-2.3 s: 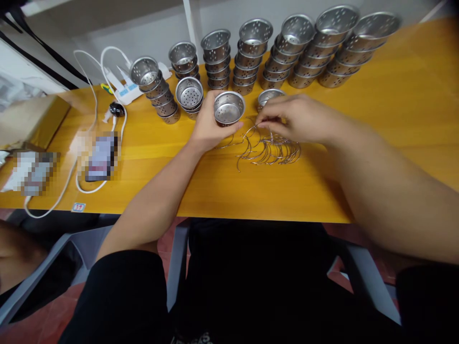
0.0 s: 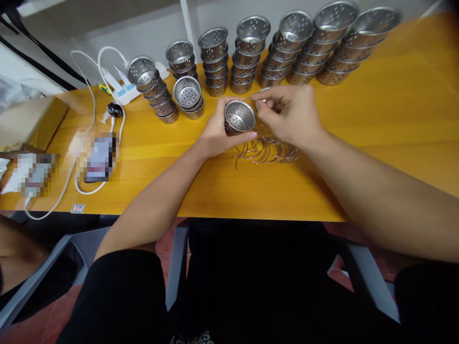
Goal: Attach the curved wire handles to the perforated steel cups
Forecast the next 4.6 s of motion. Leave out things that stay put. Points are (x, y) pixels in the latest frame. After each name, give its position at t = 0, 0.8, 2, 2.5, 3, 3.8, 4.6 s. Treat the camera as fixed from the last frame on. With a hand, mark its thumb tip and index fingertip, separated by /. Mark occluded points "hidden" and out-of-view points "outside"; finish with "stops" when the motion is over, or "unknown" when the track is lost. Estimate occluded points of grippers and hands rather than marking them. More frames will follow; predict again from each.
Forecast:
perforated steel cup: (240, 118) (241, 117) (238, 119) (234, 114) (233, 114) (248, 93) (246, 95)
short stack of perforated steel cups: (189, 97) (189, 97) (189, 97) (189, 97) (189, 97) (192, 97) (198, 94)
curved wire handle: (250, 101) (250, 106) (243, 116) (240, 111) (236, 112) (248, 93) (246, 94)
left hand: (251, 134)/(238, 100) (257, 137)/(241, 101) (250, 135)/(244, 106) (246, 127)/(234, 100) (250, 126)/(238, 99) (221, 99)/(194, 59) (214, 102)/(189, 70)
right hand: (245, 107)/(246, 110) (237, 110)/(236, 101) (238, 129)/(251, 120) (242, 122)/(243, 116) (239, 129)/(242, 125) (243, 119)/(252, 108) (241, 120)/(250, 110)

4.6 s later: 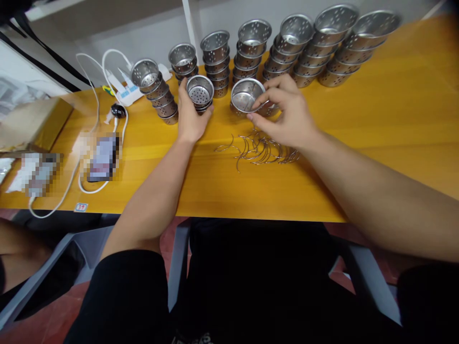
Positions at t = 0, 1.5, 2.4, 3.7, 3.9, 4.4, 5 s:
perforated steel cup: (247, 97) (211, 83) (183, 82) stops
perforated steel cup: (268, 108) (268, 108) (271, 102) (236, 113) (226, 109) stops
short stack of perforated steel cups: (200, 96) (211, 103) (193, 103) stops
left hand: (216, 103)/(191, 72) (225, 104)/(204, 73) (241, 129)/(240, 107) (245, 124)/(232, 89) (238, 119)/(223, 86) (234, 121)/(221, 94) (235, 123)/(223, 92)
right hand: (242, 121)/(251, 111) (238, 118)/(243, 73) (260, 104)/(266, 96) (243, 124)/(239, 110) (247, 127)/(243, 117) (256, 137)/(247, 132) (257, 135)/(260, 136)

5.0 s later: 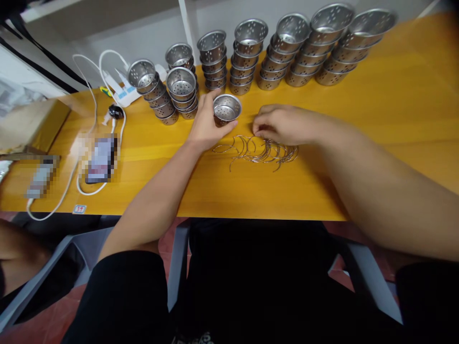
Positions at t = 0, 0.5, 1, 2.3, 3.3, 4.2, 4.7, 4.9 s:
perforated steel cup: (227, 110) (225, 107) (224, 108) (237, 120) (236, 121) (232, 115) stops
curved wire handle: (255, 132) (251, 121) (254, 112) (243, 114) (239, 118) (238, 112) (232, 113) (233, 114)
left hand: (233, 123)/(221, 92) (236, 124)/(220, 96) (236, 121)/(220, 92) (252, 138)/(238, 108) (250, 136)/(241, 110) (246, 126)/(233, 104) (245, 129)/(234, 102) (245, 132)/(234, 103)
right hand: (255, 135)/(258, 136) (253, 128)/(249, 125) (244, 114)/(249, 114) (236, 111)/(234, 111) (234, 122)/(250, 118) (238, 117)/(243, 116) (242, 129)/(230, 123) (238, 133)/(229, 124)

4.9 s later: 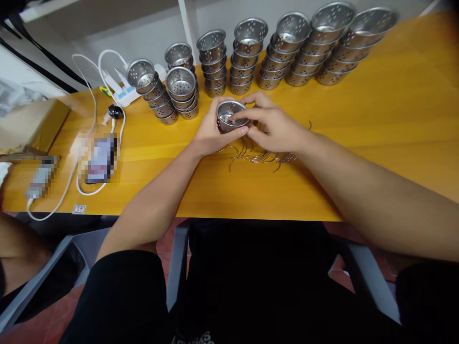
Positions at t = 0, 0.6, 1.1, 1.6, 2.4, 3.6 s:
perforated steel cup: (232, 116) (232, 108) (249, 103) (210, 102) stops
curved wire handle: (232, 114) (231, 105) (249, 102) hidden hidden hidden
left hand: (244, 132)/(234, 103) (245, 125)/(234, 93) (239, 124)/(235, 118) (245, 136)/(241, 136) (186, 18)/(190, 51) unknown
right hand: (238, 133)/(229, 124) (235, 130)/(238, 116) (244, 111)/(252, 107) (238, 117)/(237, 99) (246, 113)/(245, 115) (245, 101)/(249, 72)

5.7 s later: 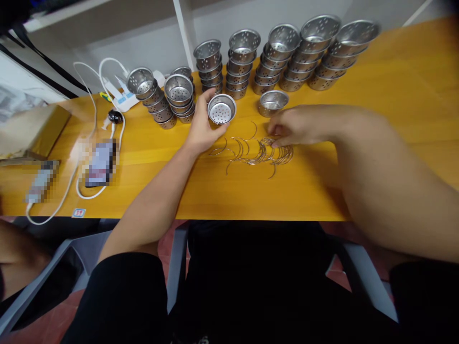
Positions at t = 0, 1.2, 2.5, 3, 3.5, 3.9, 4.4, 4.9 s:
perforated steel cup: (221, 110) hidden (224, 113) (231, 119) (228, 116) (231, 118) (235, 122) (231, 119)
curved wire handle: hidden hidden hidden (254, 133) (255, 121) (244, 111) (241, 117) (236, 115)

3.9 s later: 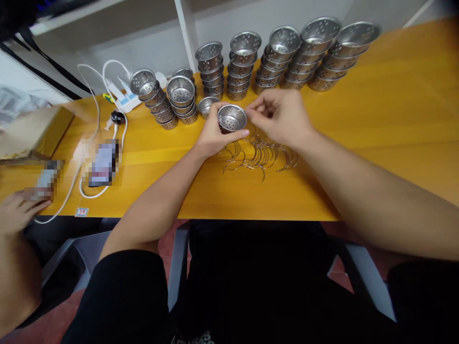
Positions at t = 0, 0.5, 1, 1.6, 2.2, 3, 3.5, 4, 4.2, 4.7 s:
perforated steel cup: (207, 106) (207, 106) (207, 106) (207, 106) (207, 106) (207, 106) (207, 106) (207, 106) (212, 106) (227, 115)
perforated steel cup: (232, 118) (236, 123) (232, 119) (235, 122) (234, 122) (232, 119) (232, 119) (232, 114) (240, 100) (247, 93)
curved wire handle: (245, 112) (242, 118) (237, 116) (238, 119) (238, 121) (239, 110) (233, 117) (232, 113) (240, 99) (247, 92)
left hand: (249, 130)/(233, 103) (253, 141)/(238, 104) (244, 135)/(235, 106) (247, 137)/(239, 108) (246, 137)/(238, 107) (247, 129)/(234, 103) (247, 128)/(234, 102) (247, 127)/(232, 96) (235, 127)/(222, 98) (229, 128)/(226, 113)
right hand: (235, 111)/(243, 116) (233, 114)/(235, 109) (236, 120)/(235, 117) (237, 128)/(248, 120) (231, 133)/(248, 121) (241, 112)/(244, 112) (237, 135)/(233, 128) (237, 134)/(237, 122) (241, 124)/(244, 116) (245, 115)/(248, 104)

